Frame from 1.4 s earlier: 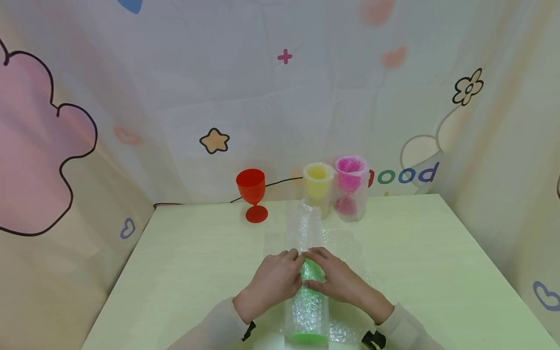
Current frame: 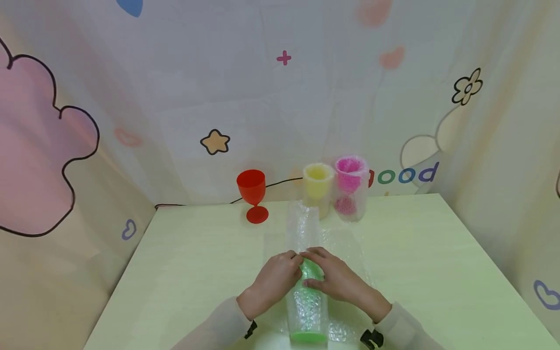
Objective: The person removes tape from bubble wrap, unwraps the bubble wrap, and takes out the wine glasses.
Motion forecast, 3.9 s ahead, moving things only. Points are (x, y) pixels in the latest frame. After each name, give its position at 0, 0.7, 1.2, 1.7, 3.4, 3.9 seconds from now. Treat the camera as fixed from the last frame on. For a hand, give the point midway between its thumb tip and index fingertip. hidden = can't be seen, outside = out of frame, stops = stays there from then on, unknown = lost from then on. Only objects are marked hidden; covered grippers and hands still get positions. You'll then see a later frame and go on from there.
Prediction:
right hand: (303, 263) (305, 264) (305, 263) (302, 263) (316, 261) (319, 257)

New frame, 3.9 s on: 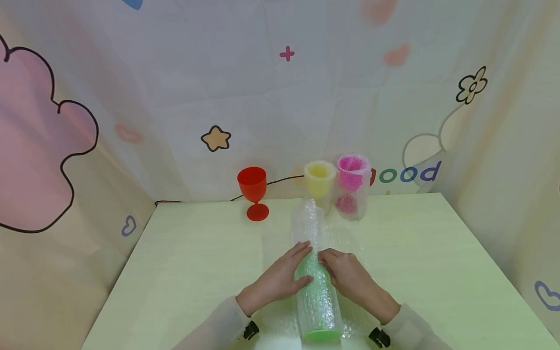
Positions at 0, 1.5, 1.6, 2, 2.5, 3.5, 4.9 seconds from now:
green plastic wine glass: (316, 287) (312, 289) (311, 289) (312, 289) (314, 289) (323, 288) (332, 287)

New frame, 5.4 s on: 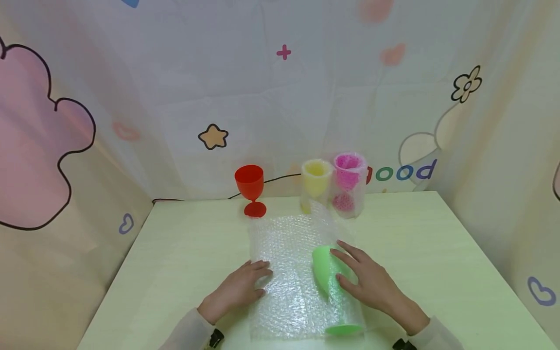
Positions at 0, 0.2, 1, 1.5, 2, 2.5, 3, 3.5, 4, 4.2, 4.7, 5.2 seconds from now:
green plastic wine glass: (335, 284) (338, 283) (338, 283) (338, 283) (338, 283) (338, 283) (338, 283) (335, 283) (335, 283) (335, 283) (337, 281) (339, 272)
left hand: (272, 275) (272, 275) (272, 275) (272, 275) (271, 271) (292, 260) (322, 275) (328, 290) (333, 297) stops
right hand: (334, 258) (340, 257) (360, 263) (364, 270) stops

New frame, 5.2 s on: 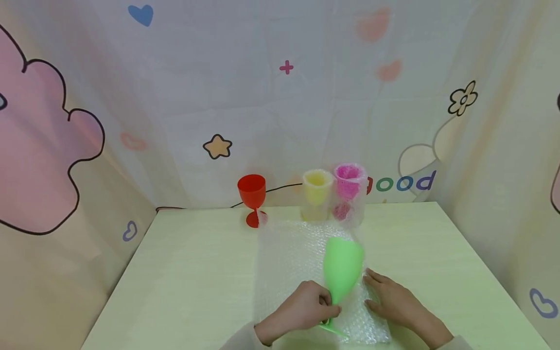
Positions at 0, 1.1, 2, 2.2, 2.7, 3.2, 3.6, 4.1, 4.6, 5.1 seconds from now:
green plastic wine glass: (339, 279) (294, 211) (286, 192) (285, 190) (284, 189) (281, 191) (285, 192) stops
left hand: (334, 305) (298, 237) (294, 212) (292, 208) (288, 205) (288, 205) (290, 207) stops

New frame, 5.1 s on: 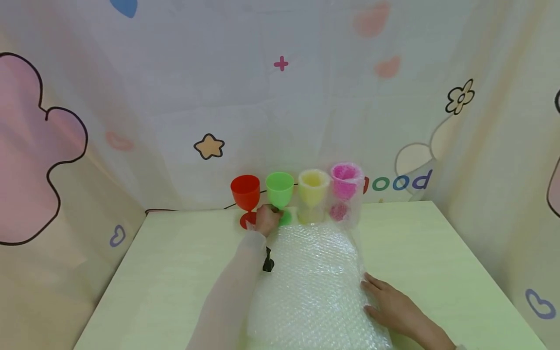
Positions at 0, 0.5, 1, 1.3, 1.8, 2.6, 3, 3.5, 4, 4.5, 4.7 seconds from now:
left hand: (284, 212) (287, 218) (293, 231) (287, 244) (280, 268) (280, 284) (280, 280) (295, 251) (315, 216) (313, 194) (311, 195)
right hand: (360, 287) (361, 286) (361, 286) (360, 283) (356, 285) (342, 286) stops

